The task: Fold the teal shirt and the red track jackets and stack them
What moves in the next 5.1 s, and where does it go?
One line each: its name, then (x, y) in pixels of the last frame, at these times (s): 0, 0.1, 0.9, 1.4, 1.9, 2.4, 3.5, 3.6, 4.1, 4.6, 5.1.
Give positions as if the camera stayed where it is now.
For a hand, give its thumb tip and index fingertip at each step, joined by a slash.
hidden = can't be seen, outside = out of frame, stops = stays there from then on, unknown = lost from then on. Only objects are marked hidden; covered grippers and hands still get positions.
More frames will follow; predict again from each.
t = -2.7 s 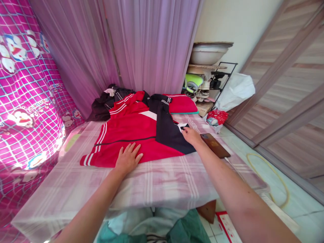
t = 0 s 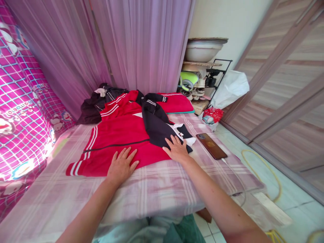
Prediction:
right hand: (164, 147)/(165, 139) (167, 146)/(169, 139) (177, 139)/(178, 137) (176, 132)/(179, 135) (179, 133)/(179, 135) (182, 133)/(181, 134) (179, 131)/(178, 129) (177, 130)/(176, 129) (181, 127)/(182, 127) (180, 124)/(179, 121) (159, 146)/(159, 139)

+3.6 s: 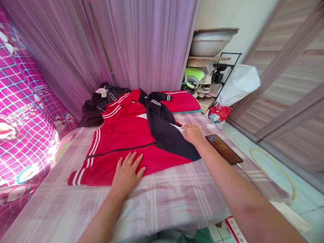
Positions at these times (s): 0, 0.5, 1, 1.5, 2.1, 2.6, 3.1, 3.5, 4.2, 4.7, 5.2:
red track jacket with black sleeves and white collar: (141, 137) (141, 138) (141, 138) (138, 139) (139, 140) (140, 140) (140, 139) (143, 138) (141, 140) (141, 140) (143, 144)
left hand: (143, 167)/(142, 155) (143, 168)/(142, 155) (143, 167)/(142, 155) (145, 168)/(143, 156) (87, 170)/(83, 174) (95, 165)/(97, 156) (126, 170)/(127, 158) (118, 170)/(119, 158) (101, 169)/(101, 158) (88, 184)/(97, 170) (78, 178)/(94, 170)
right hand: (184, 132)/(183, 130) (188, 128)/(189, 127) (187, 125)/(185, 121) (165, 149)/(165, 141) (166, 149)/(166, 141) (166, 148)/(166, 141) (153, 152)/(156, 140) (184, 152)/(181, 143) (183, 151)/(180, 144) (197, 160)/(186, 153) (198, 161)/(193, 162)

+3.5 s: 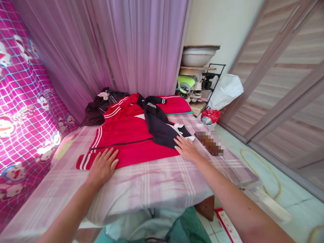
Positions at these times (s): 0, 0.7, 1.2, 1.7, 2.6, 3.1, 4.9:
left hand: (117, 161)/(119, 151) (103, 159)/(103, 152) (91, 171)/(99, 161) (84, 166)/(96, 161) (114, 151)/(114, 146) (127, 144)/(126, 137) (146, 95)/(145, 94)
right hand: (175, 146)/(173, 139) (175, 146)/(173, 140) (187, 153)/(178, 147) (187, 152)/(183, 155) (164, 144)/(164, 138) (166, 131)/(162, 130) (170, 126)/(169, 126)

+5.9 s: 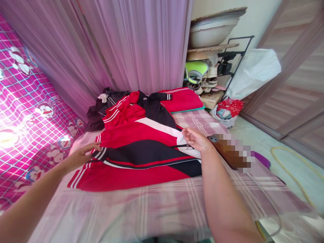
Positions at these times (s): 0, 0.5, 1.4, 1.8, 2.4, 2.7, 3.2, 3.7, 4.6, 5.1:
left hand: (99, 152)/(101, 152) (103, 150)/(108, 151) (129, 157)/(128, 148) (131, 157)/(129, 148) (131, 158)/(129, 148) (130, 156)/(129, 148) (158, 151)/(156, 142) (135, 152)/(134, 144) (133, 154)/(134, 146) (132, 156)/(134, 149)
right hand: (186, 129)/(184, 130) (174, 131)/(173, 133) (171, 157)/(169, 146) (139, 148)/(140, 139) (158, 149)/(159, 140) (164, 147)/(163, 139) (167, 146)/(165, 141) (167, 146)/(165, 143) (166, 149)/(165, 145) (166, 150)/(165, 145)

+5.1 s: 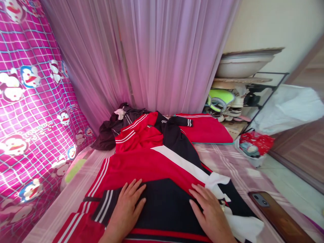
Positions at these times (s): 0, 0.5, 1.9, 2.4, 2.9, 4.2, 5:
left hand: (143, 199)/(147, 186) (143, 196)/(147, 186) (150, 197)/(151, 182) (148, 199)/(147, 182) (146, 196)/(145, 183) (150, 210)/(149, 191) (148, 211)/(147, 192)
right hand: (191, 200)/(188, 190) (191, 197)/(188, 189) (196, 200)/(197, 203) (192, 210)/(187, 193) (209, 235)/(204, 207) (177, 208)/(179, 188) (180, 209)/(179, 192)

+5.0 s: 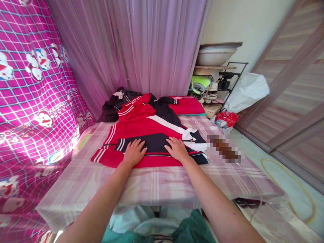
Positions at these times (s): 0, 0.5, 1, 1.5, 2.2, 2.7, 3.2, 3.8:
right hand: (165, 146)/(166, 140) (175, 133)/(173, 132) (185, 127)/(185, 127) (189, 125)/(190, 127) (176, 127)/(178, 122) (173, 130)/(175, 127) (156, 145)/(155, 139) unknown

